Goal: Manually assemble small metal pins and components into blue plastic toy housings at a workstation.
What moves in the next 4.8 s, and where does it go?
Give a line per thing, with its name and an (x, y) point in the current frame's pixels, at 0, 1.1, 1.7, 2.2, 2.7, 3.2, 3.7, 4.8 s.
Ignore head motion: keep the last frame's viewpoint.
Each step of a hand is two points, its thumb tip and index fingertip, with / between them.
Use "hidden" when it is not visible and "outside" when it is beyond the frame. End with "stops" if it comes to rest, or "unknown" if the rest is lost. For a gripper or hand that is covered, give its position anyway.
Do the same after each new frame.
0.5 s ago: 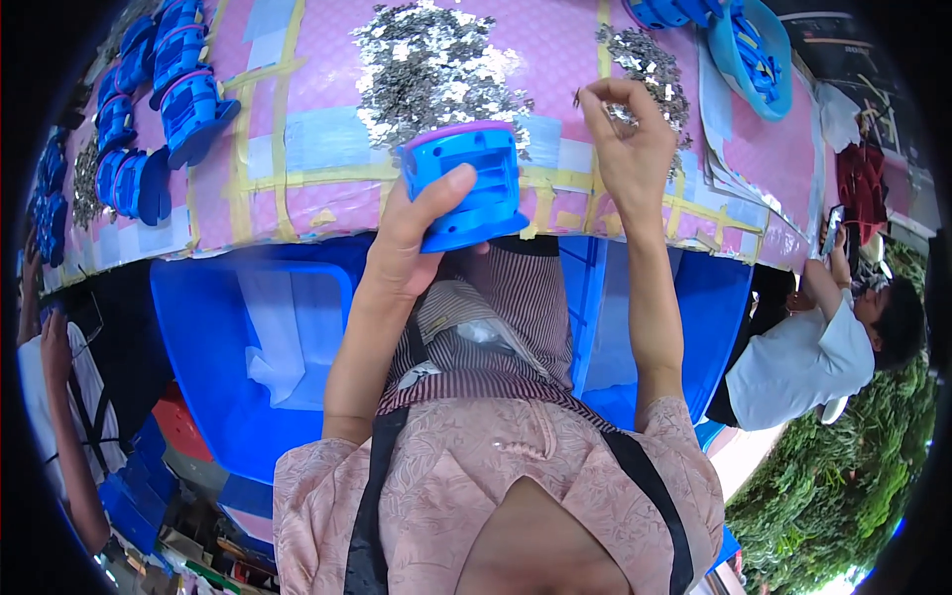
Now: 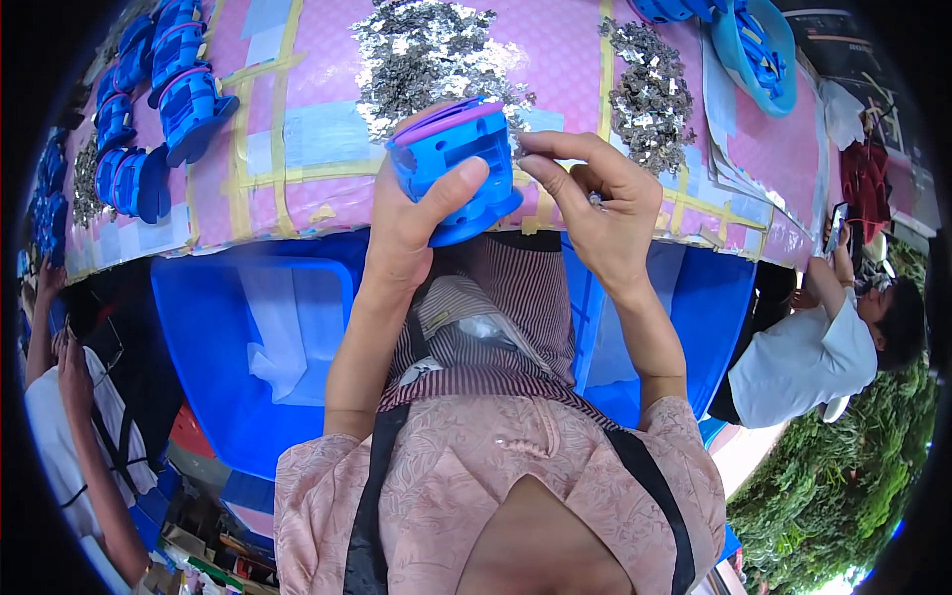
blue toy housing with pink rim: (455, 171) (405, 157) (417, 157) (421, 159) (210, 185) (201, 173) stops
blue toy housing with pink rim and yellow tape: hidden hidden hidden hidden outside outside (489, 15) (428, 163)
thin metal pin tool: hidden (505, 55) (569, 105) (527, 117) hidden hidden hidden (554, 178)
left hand: (480, 165)/(458, 114) (405, 143)/(413, 116) (427, 146)/(415, 114) (463, 165)/(402, 113) (189, 190)/(206, 180) (208, 171)/(192, 167) (408, 100)/(436, 73) (417, 136)/(437, 127)
right hand: (533, 163)/(528, 143) (485, 59)/(494, 49) (478, 112)/(474, 97) (466, 127)/(476, 110) (555, 4)/(564, 0) outside (554, 33)/(530, 43) (481, 181)/(498, 194)

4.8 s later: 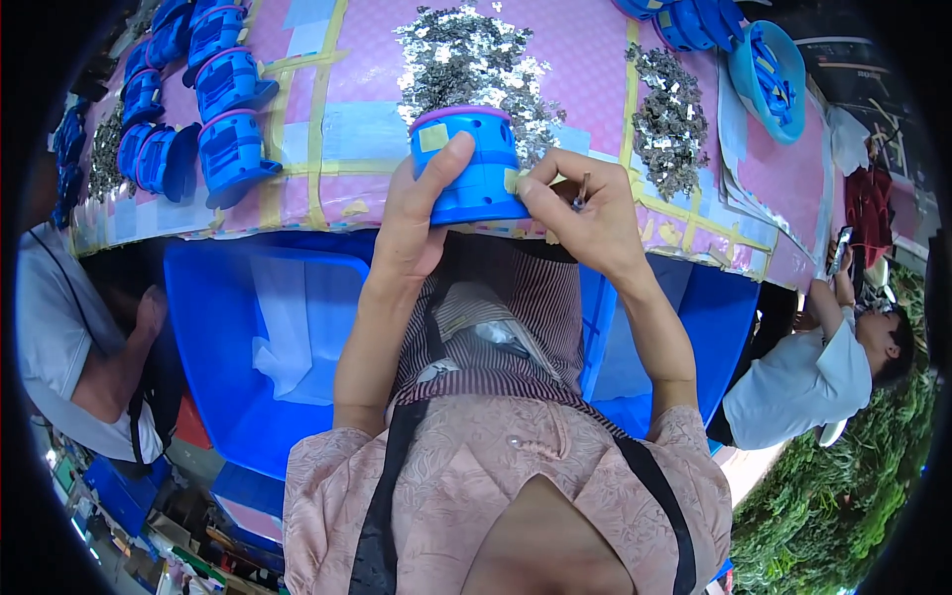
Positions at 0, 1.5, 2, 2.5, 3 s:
blue toy housing with pink rim and yellow tape: (469, 167) (482, 177) (461, 173) (500, 200) (445, 220)
thin metal pin tool: (583, 190) (676, 189) (607, 203) hidden hidden
small piece of yellow tape: (513, 181) (588, 155) (527, 185) hidden hidden
left hand: (463, 139)/(475, 135) (421, 142)/(470, 137) (429, 169)/(442, 130) (478, 177)/(471, 136) (404, 143)/(508, 175)
right hand: (516, 188)/(530, 202) (595, 174)/(583, 153) (545, 201)/(537, 188) (493, 257)/(523, 121) (671, 240)/(714, 139)

